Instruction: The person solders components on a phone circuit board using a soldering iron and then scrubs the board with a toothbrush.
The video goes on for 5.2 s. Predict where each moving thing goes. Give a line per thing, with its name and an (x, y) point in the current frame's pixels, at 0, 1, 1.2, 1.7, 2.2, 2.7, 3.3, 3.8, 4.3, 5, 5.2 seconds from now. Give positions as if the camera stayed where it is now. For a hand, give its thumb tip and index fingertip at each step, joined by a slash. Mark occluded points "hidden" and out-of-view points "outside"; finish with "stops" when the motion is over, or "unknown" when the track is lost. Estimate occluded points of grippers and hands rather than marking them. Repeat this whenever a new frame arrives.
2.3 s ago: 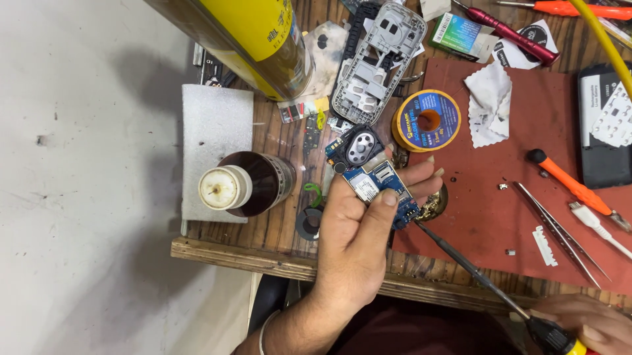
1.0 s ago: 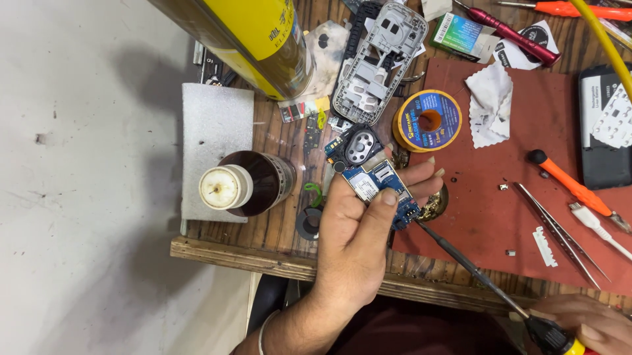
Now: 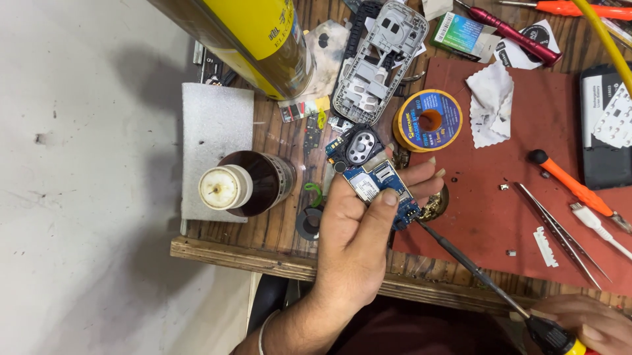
soldering iron with red, yellow and black handle: (518, 310) (519, 310) (519, 310) (519, 309) (519, 309) (519, 311) (517, 310) (520, 310) (547, 323) (548, 304) (534, 289)
right hand: (577, 324)/(549, 319) (580, 322)/(552, 318) (578, 326)/(549, 321) (577, 322)/(550, 320) (587, 326)/(558, 325) (582, 326)/(556, 323) (579, 324)/(553, 320) (586, 329)/(558, 326) (586, 321)/(557, 322) (578, 311)/(541, 306) (583, 310)/(545, 302)

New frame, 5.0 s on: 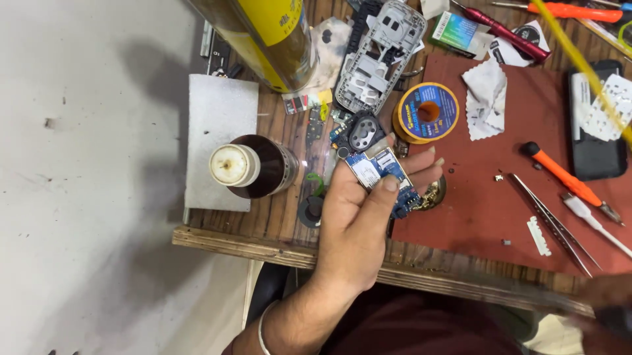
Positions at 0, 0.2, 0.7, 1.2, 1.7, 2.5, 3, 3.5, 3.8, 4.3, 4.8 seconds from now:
soldering iron with red, yellow and black handle: (548, 298) (534, 285) (519, 289) (520, 290) (520, 292) (522, 294) stops
right hand: (578, 304)/(542, 300) (583, 304)/(545, 297) (576, 299)/(534, 290) (577, 299)/(532, 291) (573, 303)/(535, 297) (579, 305)/(546, 301) (577, 304)/(542, 302) (577, 306)/(542, 303) (579, 306)/(545, 302) (575, 307)/(539, 305) (566, 321)/(543, 312)

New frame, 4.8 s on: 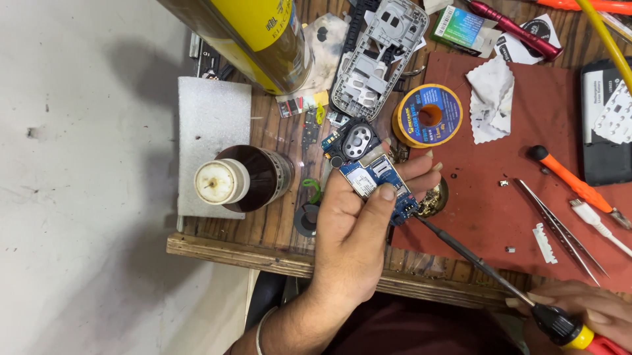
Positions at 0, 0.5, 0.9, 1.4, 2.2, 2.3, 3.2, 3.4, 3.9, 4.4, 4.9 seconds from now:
right hand: (570, 323)/(546, 313) (576, 315)/(547, 309) (582, 312)/(545, 309) (579, 313)/(544, 310) (573, 314)/(539, 310) (568, 318)/(539, 311) (575, 315)/(542, 312) (567, 317)/(537, 310) (568, 316)/(542, 312) (569, 317)/(539, 310) (576, 315)/(542, 311)

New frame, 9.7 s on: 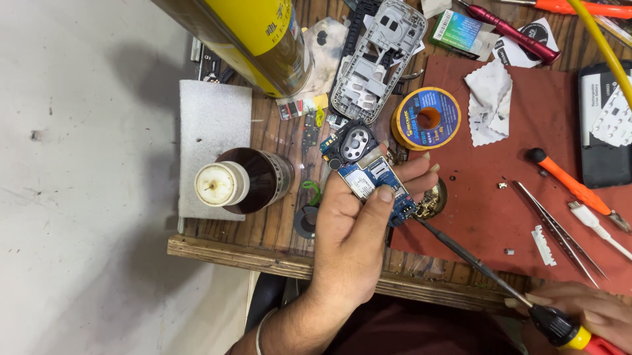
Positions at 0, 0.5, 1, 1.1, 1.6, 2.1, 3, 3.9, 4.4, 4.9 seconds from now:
right hand: (578, 312)/(545, 312) (574, 314)/(542, 311) (575, 312)/(540, 312) (574, 315)/(538, 311) (567, 321)/(541, 311) (571, 318)/(546, 312) (579, 313)/(537, 307) (582, 315)/(545, 311) (574, 314)/(546, 309) (579, 320)/(549, 315)

